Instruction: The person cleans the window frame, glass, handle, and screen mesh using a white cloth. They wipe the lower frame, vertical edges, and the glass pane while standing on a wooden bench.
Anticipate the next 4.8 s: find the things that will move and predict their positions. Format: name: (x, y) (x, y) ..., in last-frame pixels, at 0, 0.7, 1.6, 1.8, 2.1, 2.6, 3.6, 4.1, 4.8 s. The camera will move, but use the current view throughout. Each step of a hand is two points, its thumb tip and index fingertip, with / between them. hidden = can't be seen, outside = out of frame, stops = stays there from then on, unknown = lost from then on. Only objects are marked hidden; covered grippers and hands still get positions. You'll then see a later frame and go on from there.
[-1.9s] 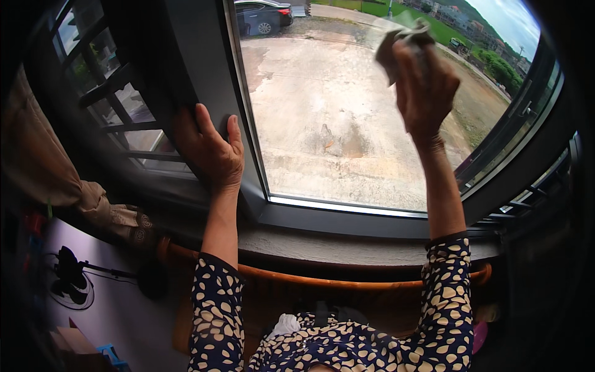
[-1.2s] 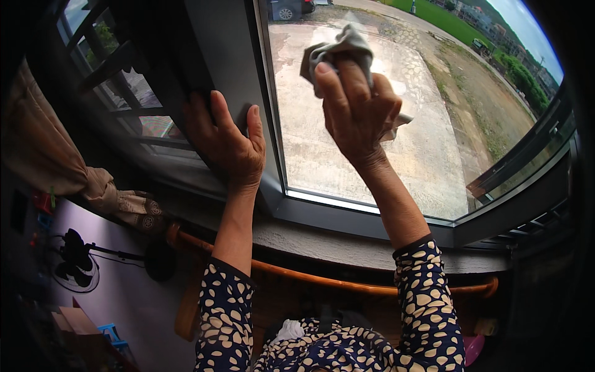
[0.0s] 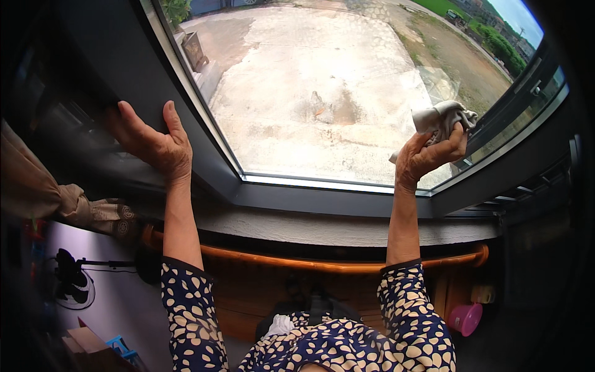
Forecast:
white cleaning cloth: (441, 122) (241, 136) (370, 181) (354, 180) (325, 177) (265, 160) (275, 185) (357, 192) (265, 191)
left hand: (173, 99)/(124, 100) (182, 105)/(139, 101) (215, 141)/(218, 136) (224, 141)/(226, 133) (245, 188)/(244, 180) (246, 210)/(238, 193) (253, 216)/(249, 198) (262, 216)/(261, 195) (267, 213)/(252, 194)
right hand: (429, 126)/(452, 120) (227, 145)/(221, 140) (363, 182)/(377, 180) (345, 180)/(360, 181) (314, 177)/(333, 175) (254, 174)/(265, 157) (275, 192)/(279, 184) (356, 196)/(364, 191) (256, 195)/(258, 186)

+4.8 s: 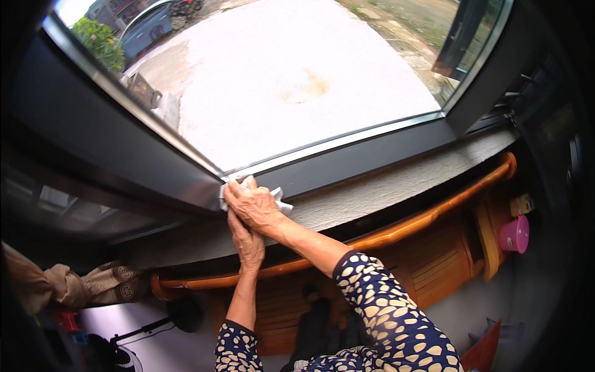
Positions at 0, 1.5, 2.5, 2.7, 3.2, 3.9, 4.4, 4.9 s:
white cleaning cloth: (245, 192) (440, 135) (359, 173) (405, 149) (370, 159) (429, 140) (388, 150) (401, 140)
left hand: (258, 217)/(232, 203) (287, 224)/(269, 188) (293, 223)/(271, 188) (292, 227)/(271, 191) (296, 228)/(274, 189) unknown
right hand: (237, 200)/(235, 190) (442, 144)/(446, 141) (365, 192)/(369, 175) (407, 150)/(408, 136) (365, 167)/(370, 147) (427, 140)/(431, 129) (380, 147)/(404, 129) (393, 139)/(424, 112)

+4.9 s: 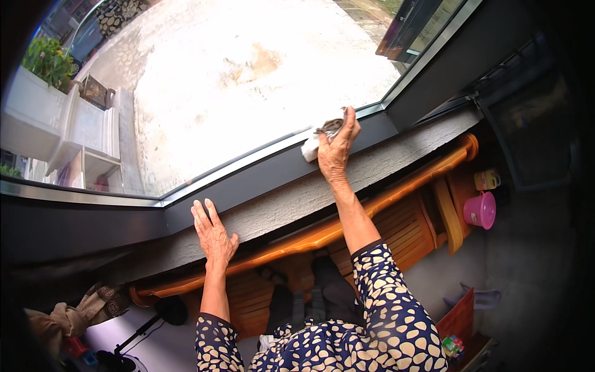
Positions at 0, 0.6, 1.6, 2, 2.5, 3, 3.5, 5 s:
white cleaning cloth: (326, 136) (373, 114) (397, 87) (361, 52) (402, 75) (344, 113) (221, 141) (79, 229)
left hand: (232, 234)/(206, 200) (234, 233)/(209, 199) (234, 233)/(204, 201) (234, 232)/(205, 200) (235, 235)/(207, 199) (240, 232)/(211, 198) (235, 235)/(210, 214) (108, 296)/(87, 250)
right hand: (320, 133)/(351, 106) (370, 109)/(390, 95) (395, 84)/(417, 72) (343, 70)/(374, 27) (403, 70)/(425, 59) (338, 110)/(368, 98) (218, 156)/(216, 129) (98, 236)/(64, 229)

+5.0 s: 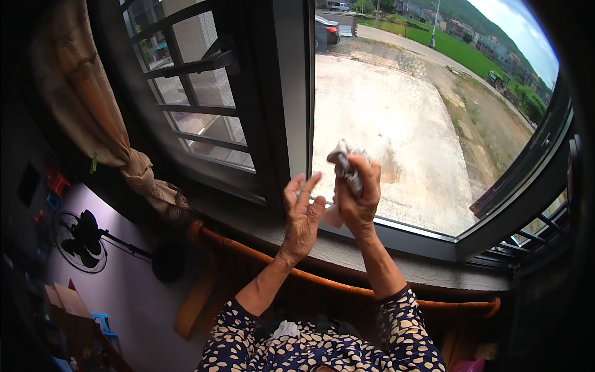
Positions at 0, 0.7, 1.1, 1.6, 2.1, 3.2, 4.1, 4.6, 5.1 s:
white cleaning cloth: (345, 166) (317, 98) (326, 12) (344, 2) (416, 18) (296, 29) (303, 87) (294, 78) (293, 137)
left hand: (320, 199)/(311, 173) (300, 128)/(271, 98) (302, 134)/(274, 103) (298, 135)/(272, 103) (305, 137)/(277, 104) (294, 134)/(277, 112) (271, 143)/(255, 108) (262, 145)/(248, 113) (253, 189)/(253, 183)
right hand: (337, 177)/(349, 158) (313, 113)/(312, 93) (319, 29)/(317, 9) (354, 8)/outside (411, 3)/outside (278, 50)/(262, 32) (289, 112)/(278, 85) (286, 101)/(271, 80) (288, 159)/(275, 143)

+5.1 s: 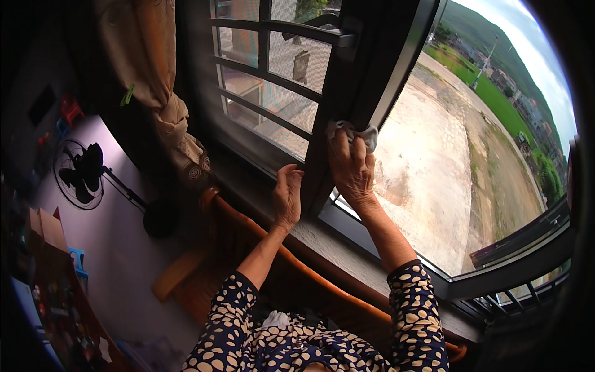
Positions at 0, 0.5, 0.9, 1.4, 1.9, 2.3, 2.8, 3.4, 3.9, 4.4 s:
white cleaning cloth: (352, 137) (338, 140) (342, 135) (311, 175) (350, 83) (324, 153) (306, 190) (310, 190) (298, 195) (258, 169)
left hand: (296, 173)/(295, 167) (274, 199)/(275, 196) (270, 198)/(273, 196) (264, 200)/(266, 199) (279, 188)/(280, 187) (275, 192)/(277, 191) (262, 211)/(264, 210) (248, 227)/(249, 225) (241, 234)/(242, 233) (219, 236)/(221, 235)
right hand: (340, 155)/(334, 136) (333, 169)/(321, 155) (328, 150)/(321, 135) (308, 188)/(301, 173) (336, 111)/(324, 95) (315, 165)/(310, 157) (307, 199)/(300, 188) (317, 201)/(300, 194) (299, 202)/(291, 194) (257, 176)/(253, 167)

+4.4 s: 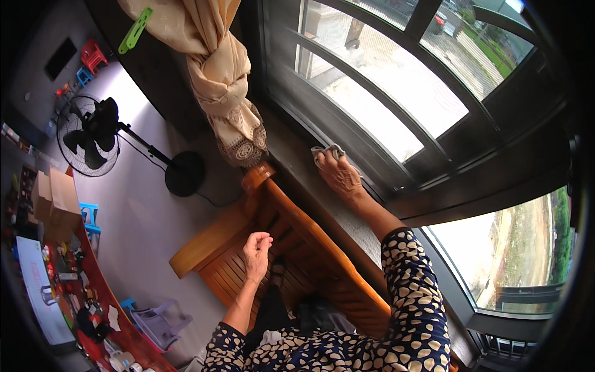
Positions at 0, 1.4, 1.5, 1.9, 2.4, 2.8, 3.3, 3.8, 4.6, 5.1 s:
white cleaning cloth: (328, 155) (382, 220) (392, 228) (398, 218) (426, 226) (400, 225) (404, 231) (424, 221) (515, 146) hidden
left hand: (267, 238)/(268, 235) (310, 248)/(311, 245) (315, 251)/(316, 247) (340, 260)/(340, 257) (327, 259)/(328, 256) (334, 261)/(335, 257) (350, 255)/(351, 251) (359, 240)/(360, 237) (451, 141)/(460, 120) (514, 57)/(493, 17)
right hand: (326, 164)/(322, 152) (383, 231)/(378, 216) (387, 237)/(385, 222) (388, 227)/(383, 214) (421, 232)/(436, 218) (394, 225)/(412, 214) (398, 237)/(420, 220) (416, 222)/(424, 210) (508, 145)/(522, 126) unknown

